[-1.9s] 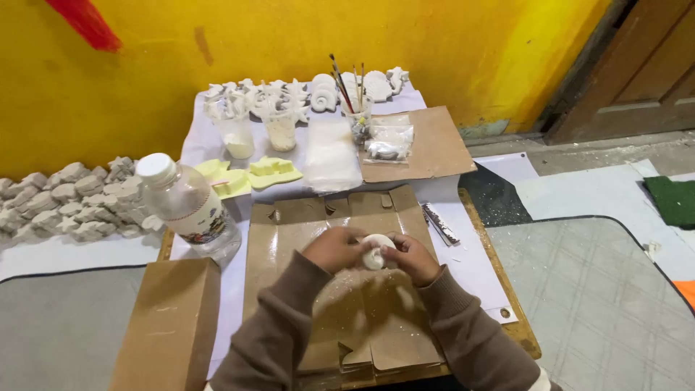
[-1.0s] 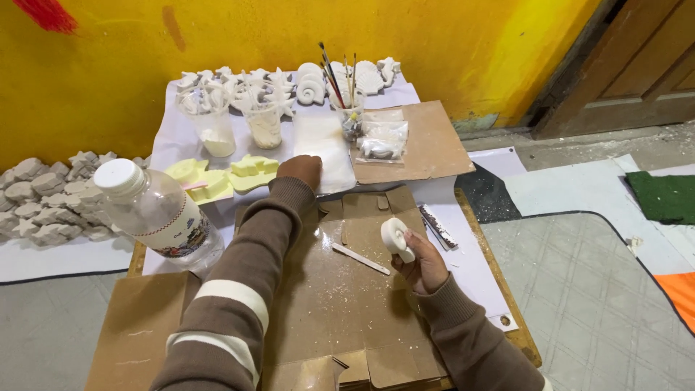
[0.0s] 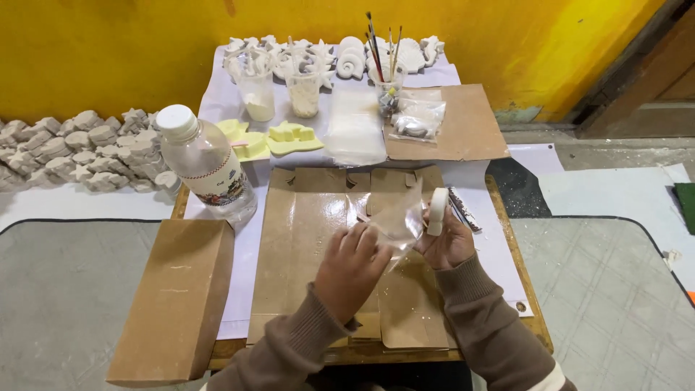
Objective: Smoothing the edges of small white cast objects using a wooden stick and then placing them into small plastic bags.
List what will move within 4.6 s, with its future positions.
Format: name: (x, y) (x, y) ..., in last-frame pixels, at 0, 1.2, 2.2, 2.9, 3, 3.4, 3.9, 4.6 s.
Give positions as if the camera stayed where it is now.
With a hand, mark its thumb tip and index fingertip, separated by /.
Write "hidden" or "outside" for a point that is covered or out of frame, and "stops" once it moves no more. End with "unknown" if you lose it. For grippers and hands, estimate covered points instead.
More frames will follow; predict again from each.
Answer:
white spiral shell cast: (438, 212) (442, 227) (405, 236) (439, 214) (434, 215) (428, 217) (429, 230) (460, 252)
small clear plastic bag: (395, 225) (402, 261) (373, 280) (372, 275) (374, 273) (365, 277) (360, 273) (373, 281)
left hand: (377, 243)/(379, 254) (342, 251)/(350, 249) (369, 233)/(367, 235) (365, 231)/(368, 215) (366, 232)/(369, 215) (362, 230)/(365, 222) (367, 231)/(369, 227) (396, 258)/(398, 264)
right hand: (448, 207)/(431, 205) (452, 225)/(428, 215) (416, 232)/(407, 218) (450, 215)/(439, 202) (445, 216)/(433, 205) (438, 217)/(431, 206) (440, 232)/(435, 216) (476, 249)/(450, 242)

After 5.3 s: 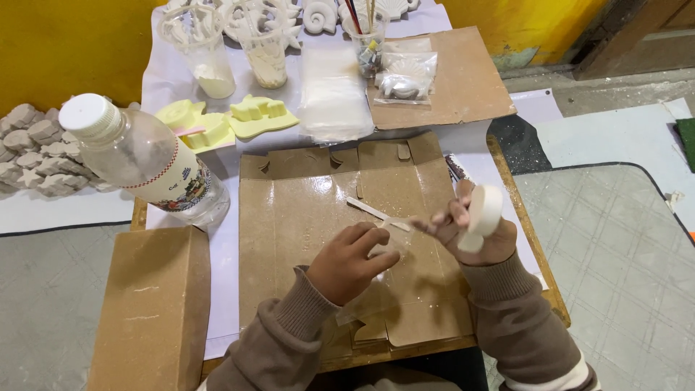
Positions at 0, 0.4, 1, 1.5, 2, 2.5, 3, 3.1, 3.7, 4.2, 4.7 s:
white spiral shell cast: (482, 216) (410, 228) (404, 224) (398, 223) (392, 218) (388, 221) (386, 219) (386, 220) (382, 233) (381, 230) (372, 221)
left hand: (388, 249)/(393, 255) (390, 255)/(393, 260) (372, 236)/(365, 220) (378, 240)/(364, 197) (365, 214)/(357, 203) (362, 218)/(363, 220) (359, 215)/(356, 200) (359, 215)/(363, 208) (360, 219)/(361, 223) (383, 235)/(369, 202) (368, 221)/(360, 199)
right hand: (500, 212)/(472, 205) (414, 236)/(421, 218) (408, 229)/(417, 209) (402, 229)/(409, 204) (396, 219)/(402, 193) (394, 218)/(394, 195) (390, 225)/(389, 191) (391, 224)/(389, 191) (389, 230)/(380, 208) (389, 224)/(379, 203) (403, 216)/(396, 199)

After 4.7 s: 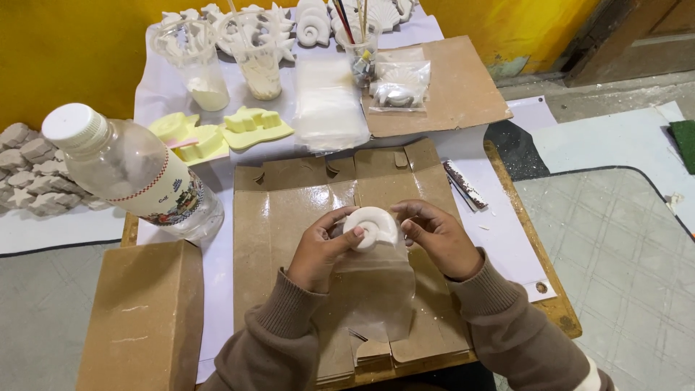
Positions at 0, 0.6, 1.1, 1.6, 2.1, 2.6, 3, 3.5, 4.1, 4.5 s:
white spiral shell cast: (370, 228) (386, 244) (388, 227) (376, 242) (377, 233) (381, 236) (377, 234) (377, 235) (371, 233) (378, 245)
left hand: (366, 227)/(358, 206) (380, 245)/(374, 221) (347, 220)/(352, 221) (353, 223)/(359, 228) (379, 240)/(363, 208) (372, 234)/(369, 215) (369, 232)/(364, 215) (352, 220)/(357, 224) (380, 232)/(365, 209) (377, 240)/(372, 218)
right hand: (402, 221)/(394, 205) (404, 216)/(397, 203) (396, 220)/(393, 200) (381, 230)/(377, 214) (384, 212)/(378, 204) (398, 203)/(394, 205) (385, 217)/(374, 209) (376, 220)/(375, 211) (382, 207)/(372, 211) (385, 205)/(375, 213)

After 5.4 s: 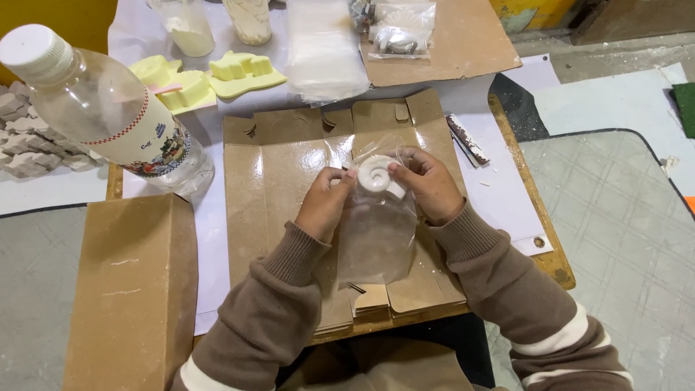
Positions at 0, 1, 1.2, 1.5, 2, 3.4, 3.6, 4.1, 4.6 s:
white spiral shell cast: (380, 177) (386, 208) (378, 199) (376, 190) (375, 200) (377, 183) (373, 188) (366, 216) (370, 192)
small clear plastic bag: (377, 223) (387, 239) (380, 239) (379, 230) (372, 235) (385, 210) (380, 213) (366, 236) (366, 225)
left hand: (355, 170)/(355, 175) (382, 203)/(374, 180) (379, 192)/(369, 173) (354, 171)/(351, 174) (351, 174)/(351, 175) (349, 170)/(348, 172) (345, 172)/(345, 173) (359, 173)/(355, 173) (368, 184)/(357, 169)
right hand: (386, 164)/(386, 151) (397, 161)/(390, 165) (389, 167)/(383, 152) (383, 178)/(384, 155) (381, 183)/(377, 178) (387, 174)/(391, 142) (382, 179)/(385, 141) (366, 206)/(361, 193) (387, 167)/(377, 167)

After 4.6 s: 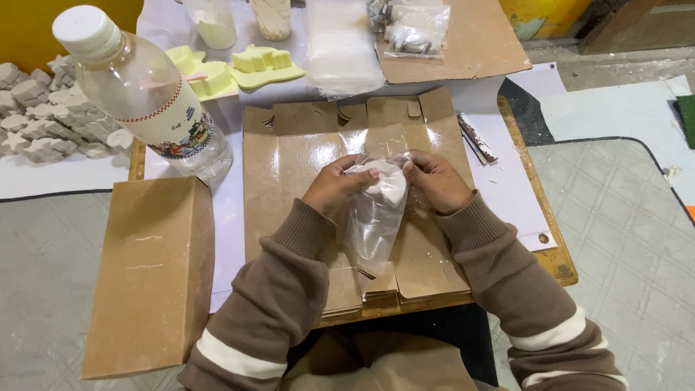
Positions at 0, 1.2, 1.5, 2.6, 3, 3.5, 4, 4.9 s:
white spiral shell cast: (382, 182) (383, 168) (376, 180) (383, 181) (388, 190) (383, 173) (383, 177) (378, 181)
small clear plastic bag: (377, 214) (385, 176) (377, 188) (383, 182) (382, 188) (382, 168) (386, 166) (387, 157)
left hand: (382, 173)/(369, 160) (355, 149)/(356, 153) (351, 159)/(352, 158) (384, 178)/(373, 159) (383, 181)/(378, 169) (356, 157)/(357, 162) (350, 163)/(356, 172) (373, 167)/(368, 159)
right hand: (399, 158)/(390, 159) (392, 165)/(397, 141) (386, 176)/(383, 156) (398, 161)/(397, 154) (405, 152)/(393, 150) (392, 164)/(394, 152) (390, 168)/(390, 156) (397, 164)/(390, 152)

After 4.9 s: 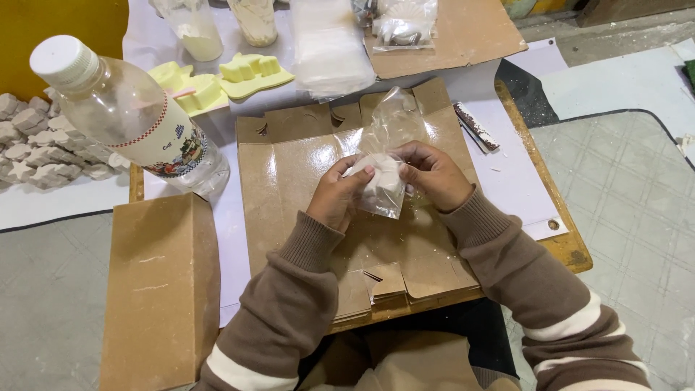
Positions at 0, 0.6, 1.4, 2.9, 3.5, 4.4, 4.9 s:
white spiral shell cast: (379, 180) (379, 179) (380, 170) (369, 172) (365, 169) (366, 165) (378, 173)
small clear plastic bag: (387, 155) (379, 148) (384, 140) (388, 122) (384, 127) (364, 107) (373, 140)
left hand: (373, 166)/(367, 158) (375, 169)/(365, 155) (385, 182)/(360, 145) (374, 183)/(353, 147) (371, 179)/(350, 145) (368, 172)/(348, 145) (359, 156)/(362, 157)
right hand: (397, 161)/(389, 150) (403, 152)/(387, 150) (396, 172)/(406, 129) (387, 27)/(392, 42) (376, 60)/(373, 56) (405, 132)/(415, 61) (403, 141)/(395, 142)

